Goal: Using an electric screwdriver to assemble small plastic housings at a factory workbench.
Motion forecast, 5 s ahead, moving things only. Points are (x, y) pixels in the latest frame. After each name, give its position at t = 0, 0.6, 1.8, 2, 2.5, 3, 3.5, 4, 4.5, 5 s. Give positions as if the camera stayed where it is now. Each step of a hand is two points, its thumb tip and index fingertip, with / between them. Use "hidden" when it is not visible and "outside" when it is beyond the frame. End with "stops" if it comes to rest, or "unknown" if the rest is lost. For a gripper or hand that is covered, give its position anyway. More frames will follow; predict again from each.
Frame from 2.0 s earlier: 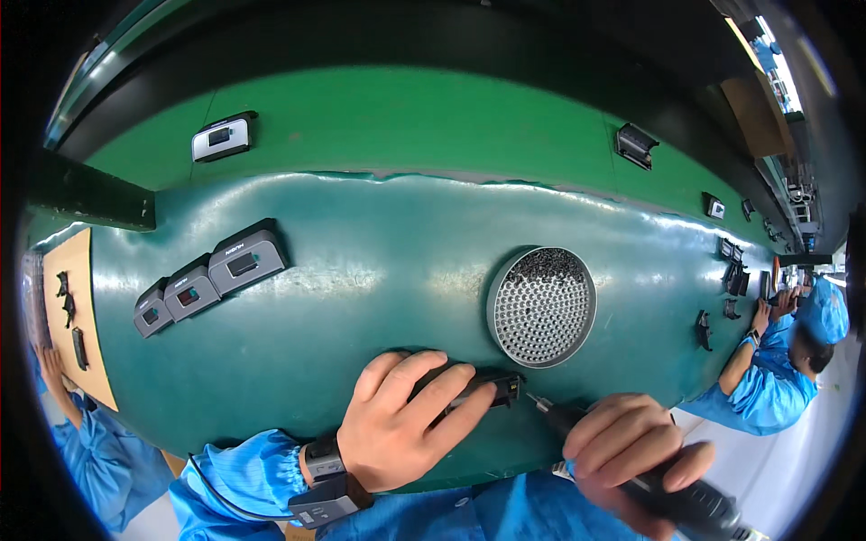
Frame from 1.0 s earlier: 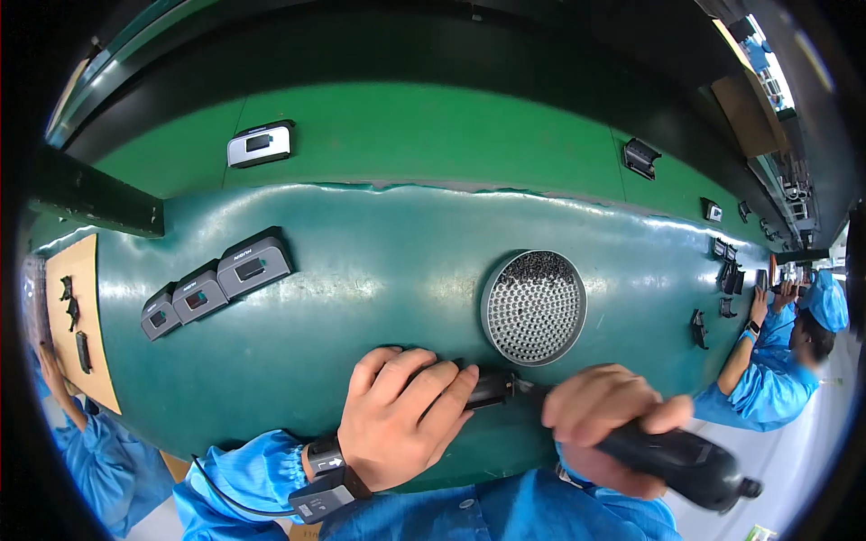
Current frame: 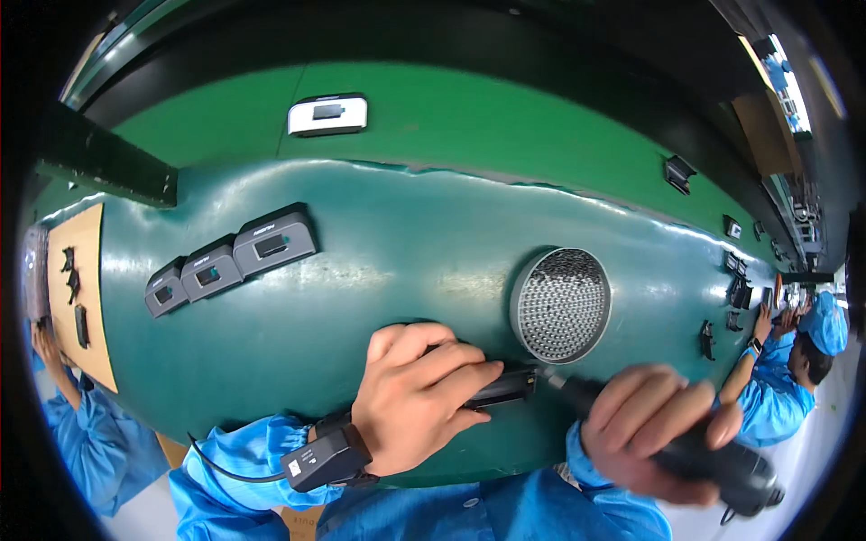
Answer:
black electric screwdriver: (670, 440) (553, 478) (684, 389) (673, 344) (676, 350) (544, 483) (511, 508) hidden (828, 346) (803, 377)
black plastic housing: (484, 384) (467, 386) (482, 382) (480, 376) (479, 383) (458, 384) (463, 384) (533, 383) (519, 44) (501, 78)
black housing with silver face: (327, 115) (327, 115) (327, 115) (327, 115) (327, 115) (327, 115) (327, 115) (327, 115) (327, 115) (418, 275)
left hand: (474, 421)/(491, 368) (445, 424)/(468, 371) (472, 422)/(488, 367) (472, 417)/(485, 364) (473, 423)/(485, 367) (436, 424)/(458, 372) (437, 419)/(464, 371) (577, 460)/(629, 394) (616, 94)/(609, 41) (723, 292)/(766, 230)
right hand: (705, 504)/(721, 423) outside/(567, 466) (713, 449)/(720, 353) (710, 395)/(696, 305) (703, 413)/(691, 312) outside/(557, 473) outside/(502, 493) unknown

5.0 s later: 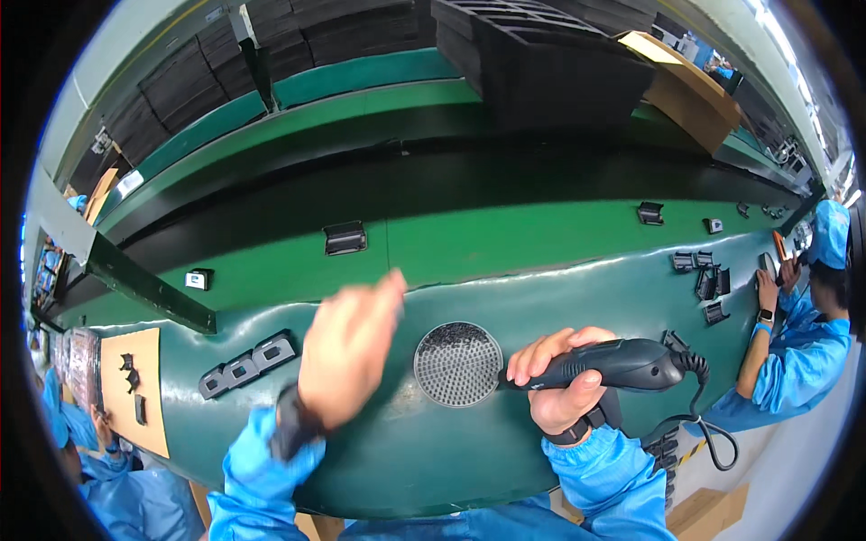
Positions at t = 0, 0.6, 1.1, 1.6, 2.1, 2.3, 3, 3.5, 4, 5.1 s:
black electric screwdriver: (595, 367) (501, 349) (469, 351) (445, 365) (418, 408) (417, 407) (404, 397) (427, 393) (457, 357) (404, 410)
black housing with silver face: (353, 357) (401, 432) (401, 420) stops
left hand: (389, 328)/(398, 286) (378, 439)/(385, 425) (368, 427)/(378, 410) (374, 424)/(383, 407) (374, 423)/(382, 408) (374, 423)/(382, 408) (378, 418)/(390, 401) (377, 421)/(384, 406) (380, 423)/(387, 406) (373, 422)/(383, 406)
right hand: (602, 378)/(576, 332) (508, 357)/(503, 321) (485, 361)/(479, 324) (444, 394)/(453, 343) (416, 438)/(421, 397) (415, 433)/(421, 394) (397, 435)/(399, 388) (429, 425)/(433, 374) (465, 380)/(468, 333) (400, 451)/(402, 400)

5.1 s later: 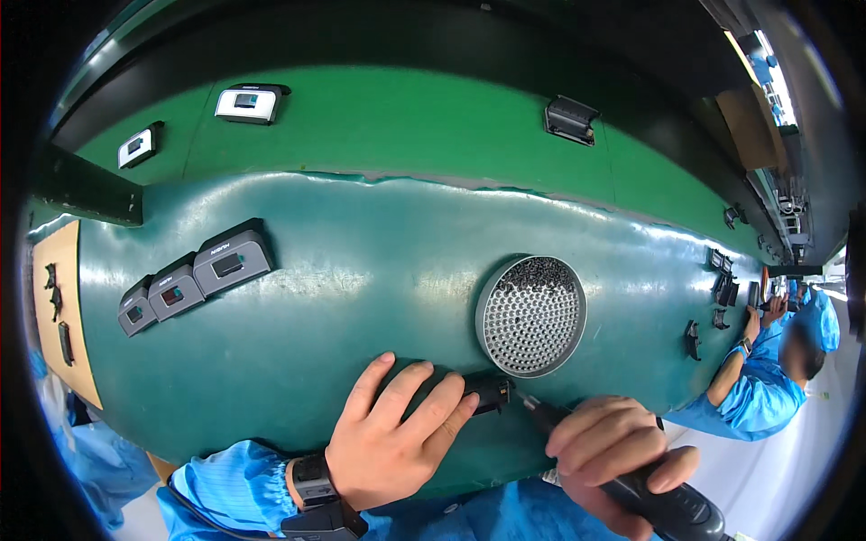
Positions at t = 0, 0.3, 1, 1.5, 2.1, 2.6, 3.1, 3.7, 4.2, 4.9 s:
black electric screwdriver: (636, 476) (634, 468) (604, 487) (692, 375) (692, 410) (499, 535) outside (716, 349) (700, 395) (469, 538)
black housing with silver face: (460, 394) (459, 393) (463, 394) (472, 395) (454, 414) (419, 410) (415, 410) (470, 397) (454, 412) (391, 416)
left hand: (443, 427)/(468, 401) (443, 430)/(469, 401) (449, 431)/(473, 401) (457, 436)/(486, 385) (442, 444)/(443, 403) (404, 444)/(411, 408) (405, 430)/(412, 407) (452, 435)/(459, 394) (437, 444)/(441, 406) (388, 443)/(391, 410)
right hand: outside/(679, 475) (631, 536)/(670, 462) (564, 522)/(615, 462) (718, 431)/(725, 340) (721, 468)/(727, 369) outside outside/(468, 530) (755, 374)/(732, 309) (721, 451)/(720, 361) outside/(480, 513)

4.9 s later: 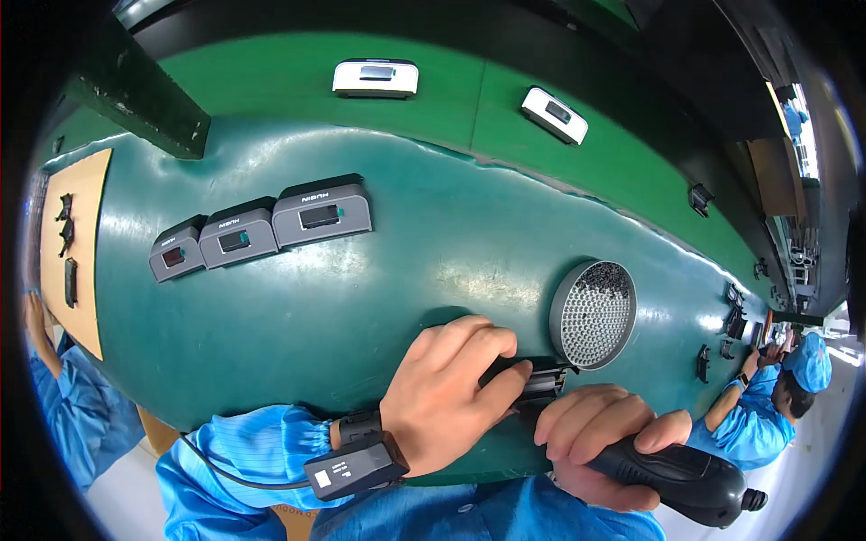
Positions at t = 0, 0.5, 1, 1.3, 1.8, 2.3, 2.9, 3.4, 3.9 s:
black electric screwdriver: (643, 463) (656, 444) (673, 440) (661, 452) (633, 464) (587, 461) (690, 424) (724, 398) (743, 362)
black housing with silver face: (514, 379) (518, 378) (531, 377) (530, 376) (517, 377) (510, 376) (542, 381) (593, 380) (593, 376)
left hand: (500, 408)/(525, 370) (508, 415)/(533, 376) (520, 425)/(519, 405) (522, 417)/(545, 372) (503, 405)/(530, 365) (506, 384)/(520, 360) (535, 412)/(547, 400) (548, 377)/(573, 359) (578, 397)/(620, 345)
right hand: (649, 516)/(655, 434) (685, 486)/(674, 412) (707, 481)/(702, 409) (682, 503)/(691, 427) (633, 522)/(648, 440) (574, 519)/(593, 436) (732, 455)/(720, 395) (767, 421)/(757, 367) (777, 365)/(770, 330)

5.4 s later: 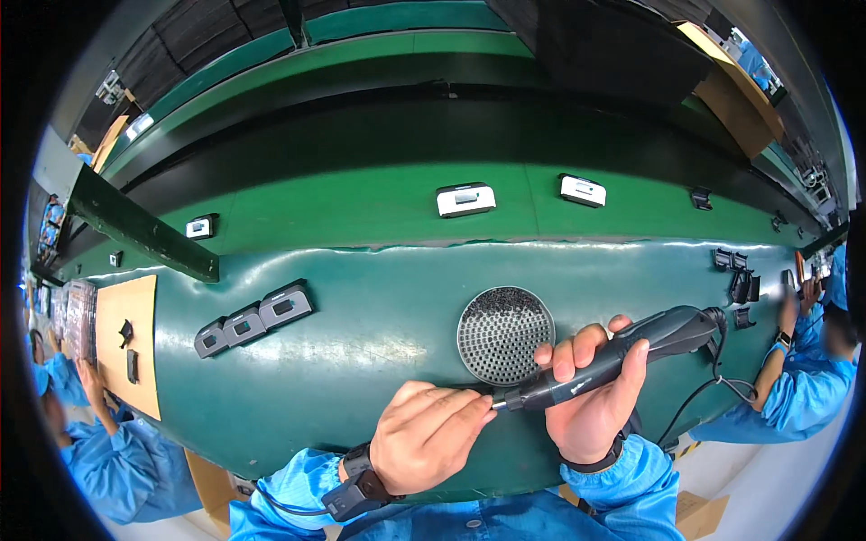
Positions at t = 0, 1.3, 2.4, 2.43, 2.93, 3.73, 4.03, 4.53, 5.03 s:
black electric screwdriver: (606, 360) (576, 401) (379, 412) (376, 411) (340, 411) (655, 315) (710, 299) (774, 294) (798, 312)
black housing with silver face: (474, 392) (474, 392) (440, 400) (440, 401) (437, 399) (437, 432) (450, 334) (477, 239) (495, 170)
black housing with silver face: (465, 200) (465, 200) (465, 200) (465, 200) (465, 200) (465, 200) (465, 200) (465, 200) (540, 220)
left hand: (484, 416)/(485, 404) (465, 439)/(451, 421) (379, 409)/(388, 371) (379, 408)/(388, 371) (376, 392)/(383, 372) (389, 438)/(387, 443) (455, 353)/(470, 337) (640, 171)/(620, 133) (682, 266)/(721, 183)
right hand: (651, 344)/(620, 315) (633, 406)/(600, 359) (386, 471)/(372, 385) (379, 470)/(367, 386) (334, 465)/(329, 389) (698, 294)/(679, 288) (730, 271)/(712, 272) (775, 271)/(767, 271) (815, 334)/(781, 274)

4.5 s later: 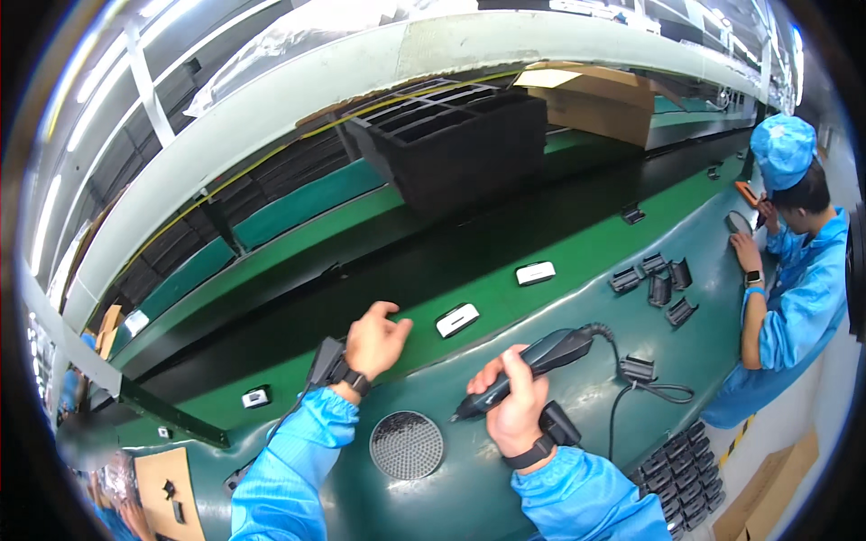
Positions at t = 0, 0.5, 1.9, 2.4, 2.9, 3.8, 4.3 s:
black electric screwdriver: (525, 368) (521, 385) (382, 418) (360, 427) (337, 480) (328, 478) (374, 441)
black housing with silver face: (346, 404) (354, 353) stops
black housing with silver face: (457, 321) (368, 382) (422, 519) (427, 519) (438, 520) stops
left hand: (403, 329)/(387, 308) (358, 410)/(338, 367) (353, 491)/(353, 473) (352, 499)/(354, 477) (351, 504)/(355, 487) unknown
right hand: (508, 353)/(504, 356) (536, 400)/(502, 357) (389, 440)/(379, 401) (361, 447)/(358, 413) (326, 501)/(331, 474) (321, 505)/(318, 472) (374, 466)/(369, 423)

